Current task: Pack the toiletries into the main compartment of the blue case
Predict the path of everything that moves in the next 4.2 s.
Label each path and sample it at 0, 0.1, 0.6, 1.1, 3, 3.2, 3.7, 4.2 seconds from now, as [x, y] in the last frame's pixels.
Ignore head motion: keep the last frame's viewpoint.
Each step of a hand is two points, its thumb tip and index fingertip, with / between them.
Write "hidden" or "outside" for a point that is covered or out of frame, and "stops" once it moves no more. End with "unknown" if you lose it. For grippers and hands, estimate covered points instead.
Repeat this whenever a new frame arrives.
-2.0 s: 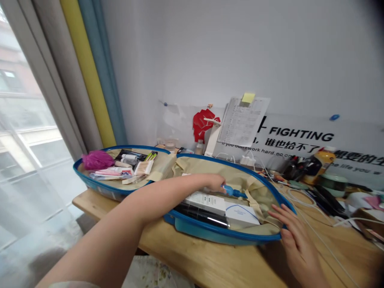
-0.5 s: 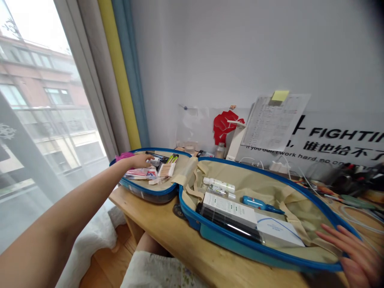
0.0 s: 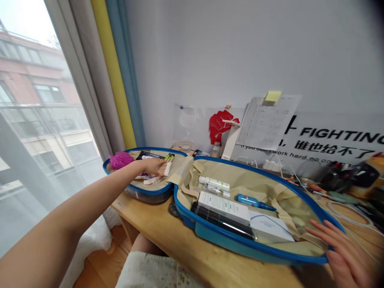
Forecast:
pack of cotton swabs: [164, 169] [164, 168] [223, 172] [281, 223] [272, 226] stops
left hand: [159, 176]/[166, 162] [160, 175]/[166, 161] [218, 181]/[221, 162] [280, 238]/[269, 212] [168, 171]/[164, 171] [169, 171]/[166, 168] [165, 182]/[158, 178] unknown

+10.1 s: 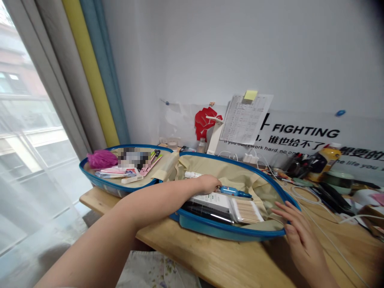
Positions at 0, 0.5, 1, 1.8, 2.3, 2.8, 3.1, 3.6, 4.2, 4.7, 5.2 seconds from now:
pink and green packaged eyebrow razor: [148, 163] [148, 163] [148, 163] [148, 163] [148, 163] [148, 163] [148, 163] [150, 160] [202, 176] [207, 191] [207, 191]
left hand: [216, 191]/[221, 188] [218, 190]/[224, 188] [220, 192]/[222, 192] [217, 191]/[222, 188] [219, 187]/[221, 185] [160, 153]/[167, 152] [143, 165]/[144, 166] [154, 169]/[149, 172] [195, 181]/[194, 175] [200, 194]/[200, 188] [202, 189]/[202, 181]

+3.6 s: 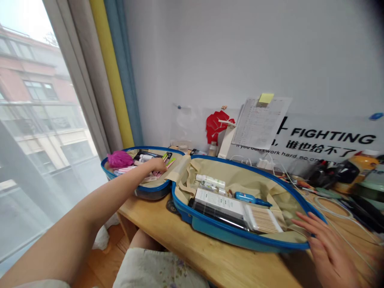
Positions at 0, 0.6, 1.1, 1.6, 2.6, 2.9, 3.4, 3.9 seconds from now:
pink and green packaged eyebrow razor: [163, 162] [214, 180] [220, 195] [219, 195] [215, 195] stops
pink and green packaged eyebrow razor: [161, 165] [161, 165] [161, 165] [161, 165] [162, 160] [169, 155] [223, 201] [221, 201]
left hand: [167, 171]/[161, 173] [207, 185]/[206, 179] [212, 198]/[211, 193] [214, 193]/[214, 185] [165, 171]/[161, 171] [170, 161]/[167, 160] [211, 202]/[215, 194] [209, 204]/[213, 194]

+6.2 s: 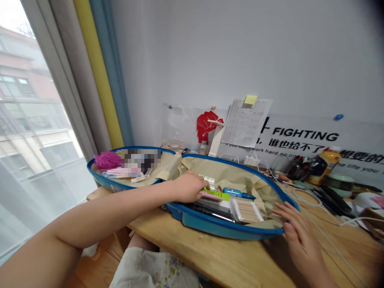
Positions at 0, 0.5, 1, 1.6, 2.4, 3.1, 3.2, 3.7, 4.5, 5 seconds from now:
pink and green packaged eyebrow razor: [214, 194] [212, 201] [211, 202] [220, 205] stops
round pink puff in clear wrapper: [121, 171] [121, 171] [121, 171] [121, 169] [132, 155] [168, 177] [172, 179] [199, 196] [203, 202] [202, 202]
left hand: [200, 194]/[208, 188] [201, 204]/[207, 196] [203, 202]/[207, 193] [130, 156]/[129, 156] [131, 147]/[129, 149] [199, 187]/[200, 187] [201, 191]/[202, 190] [199, 195]/[197, 179] [196, 213]/[209, 191] [179, 170]/[183, 166]

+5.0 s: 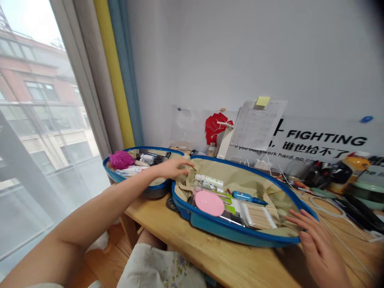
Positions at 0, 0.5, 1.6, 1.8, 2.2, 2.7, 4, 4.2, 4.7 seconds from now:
toothpaste tube: [136, 170] [140, 170] [194, 139] [240, 156] [248, 178] [249, 192] [244, 190] stops
left hand: [188, 171]/[192, 167] [144, 167]/[141, 167] [191, 136]/[191, 135] [235, 153]/[235, 153] [248, 176]/[249, 175] [248, 190]/[249, 186] [165, 155]/[169, 154] [156, 169]/[150, 170] [155, 179]/[149, 177]

